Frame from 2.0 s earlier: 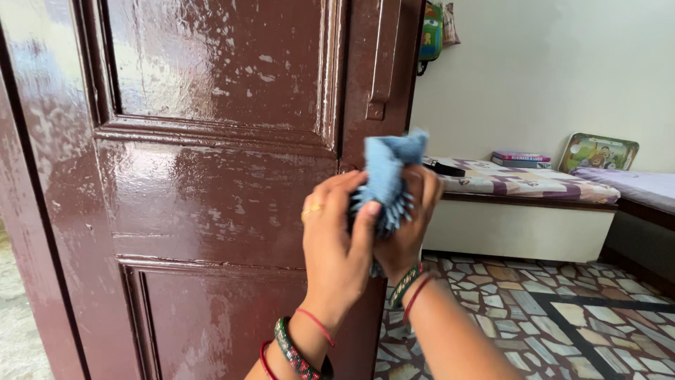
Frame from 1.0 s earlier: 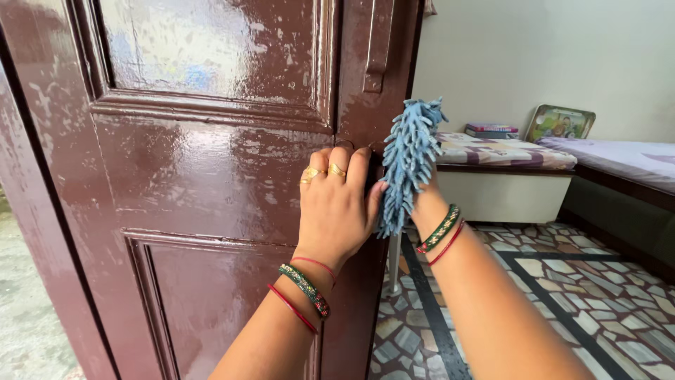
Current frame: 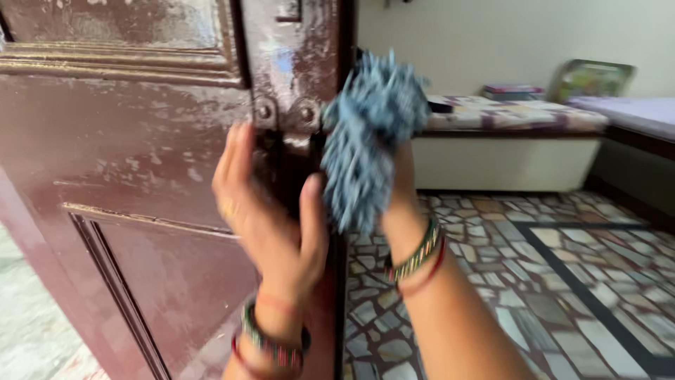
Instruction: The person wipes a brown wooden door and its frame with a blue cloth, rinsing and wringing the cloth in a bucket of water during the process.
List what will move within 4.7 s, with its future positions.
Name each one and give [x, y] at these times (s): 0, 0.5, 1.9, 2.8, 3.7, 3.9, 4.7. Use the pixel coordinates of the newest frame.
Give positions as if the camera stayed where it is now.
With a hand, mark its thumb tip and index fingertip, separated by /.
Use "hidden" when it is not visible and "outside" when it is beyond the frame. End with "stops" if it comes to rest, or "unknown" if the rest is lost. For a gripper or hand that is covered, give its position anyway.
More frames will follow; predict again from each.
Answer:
blue shaggy cloth: [369, 137] [409, 274] outside outside [32, 368] [45, 371] [43, 292]
brown wooden door: [185, 169] [359, 202] [138, 237] [167, 243] [152, 268] [153, 268] [159, 276]
left hand: [312, 180]/[246, 137] [455, 236]/[382, 189] outside outside outside outside outside
right hand: [377, 171]/[377, 156] [375, 287]/[359, 256] outside outside outside/[40, 337] outside/[15, 365] outside

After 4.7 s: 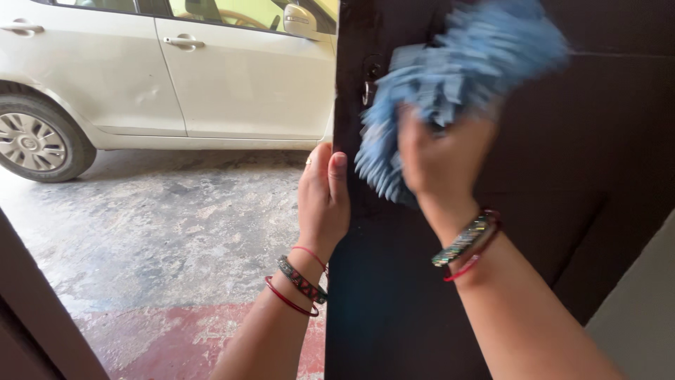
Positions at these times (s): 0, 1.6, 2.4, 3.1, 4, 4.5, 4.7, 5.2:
blue shaggy cloth: [448, 84] [481, 30] [585, 75] outside [617, 202] [491, 210] [415, 214] [565, 235]
brown wooden door: [496, 158] [537, 108] [559, 179] stops
left hand: [338, 153]/[338, 151] [608, 125]/[628, 80] [568, 141]/[582, 102] [614, 207]/[633, 185] [522, 282]/[534, 255] [522, 274]/[537, 254] [518, 262]/[535, 243] [523, 296]/[536, 287]
right hand: [408, 95]/[428, 69] [467, 91]/[477, 55] [509, 125]/[540, 88] outside [574, 220]/[641, 202] [468, 244]/[522, 218] [448, 260]/[470, 216] [517, 259]/[584, 222]

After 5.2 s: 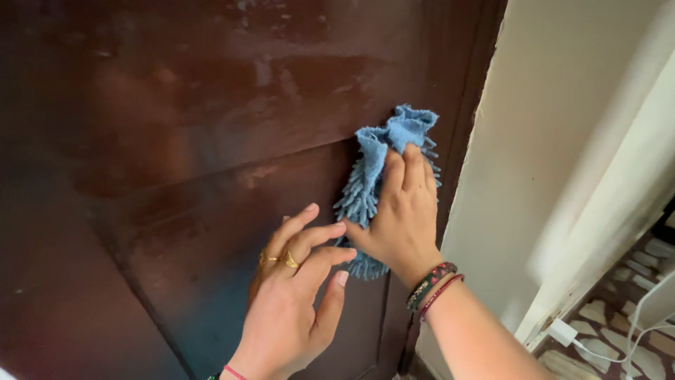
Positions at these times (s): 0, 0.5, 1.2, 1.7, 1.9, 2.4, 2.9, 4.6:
blue shaggy cloth: [380, 174] [380, 253] [280, 211] [240, 275] [275, 369] outside [259, 268] outside
left hand: [337, 273]/[346, 255] [362, 296]/[366, 273] [232, 344]/[234, 319] outside/[136, 379] outside outside outside outside
right hand: [347, 218]/[390, 153] [347, 297]/[360, 258] [239, 269]/[269, 211] [204, 343]/[228, 291] outside outside [262, 297]/[274, 253] outside

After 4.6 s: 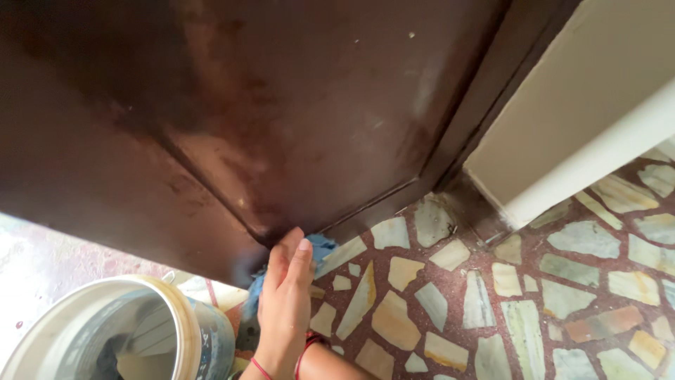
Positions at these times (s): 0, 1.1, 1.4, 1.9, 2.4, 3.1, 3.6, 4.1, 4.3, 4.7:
blue shaggy cloth: [311, 253] [261, 225] [247, 242] [299, 210] [374, 180] [459, 58] [403, 191] [348, 213] outside outside
left hand: [301, 248]/[300, 237] [198, 293]/[211, 272] [182, 281]/[200, 264] [255, 276]/[268, 259] [266, 254]/[274, 235] [341, 202]/[341, 197] [335, 232]/[337, 239] [344, 230]/[350, 220] [408, 214]/[419, 204] [506, 73]/[516, 59]
right hand: [282, 271]/[296, 258] [256, 245]/[257, 221] [231, 267]/[235, 239] [304, 215]/[314, 184] [326, 204]/[337, 178] [400, 97]/[444, 49] [385, 201]/[416, 189] [354, 211]/[355, 199] [612, 38]/outside outside

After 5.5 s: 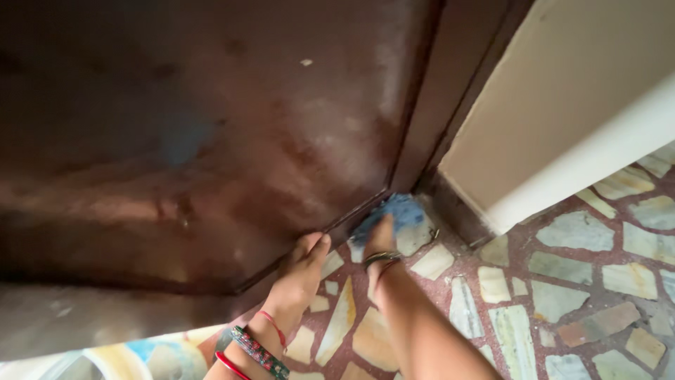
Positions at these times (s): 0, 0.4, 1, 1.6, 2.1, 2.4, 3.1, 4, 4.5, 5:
blue shaggy cloth: [390, 215] [271, 293] outside outside hidden [185, 283] hidden hidden hidden hidden
left hand: [323, 239]/[322, 236] [216, 309]/[227, 304] unknown
right hand: [390, 215]/[375, 215] [268, 278]/[245, 279] outside outside unknown

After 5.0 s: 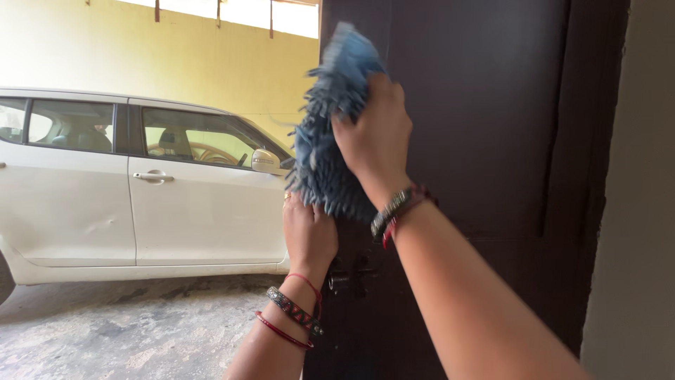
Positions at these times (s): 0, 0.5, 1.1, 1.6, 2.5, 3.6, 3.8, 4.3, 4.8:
blue shaggy cloth: [332, 132] [349, 207] [404, 245] [630, 118] [597, 376] outside outside outside outside
brown wooden door: [459, 216] [450, 226] [422, 204] [402, 187] outside stops
left hand: [317, 200]/[311, 181] [312, 188]/[316, 180] [373, 191]/[341, 130] [479, 223]/[479, 179] outside/[551, 378] outside outside outside outside
right hand: [340, 109]/[366, 82] [355, 180]/[344, 158] [420, 247]/[418, 210] [645, 106]/[638, 98] [567, 378]/[573, 349] outside outside outside outside

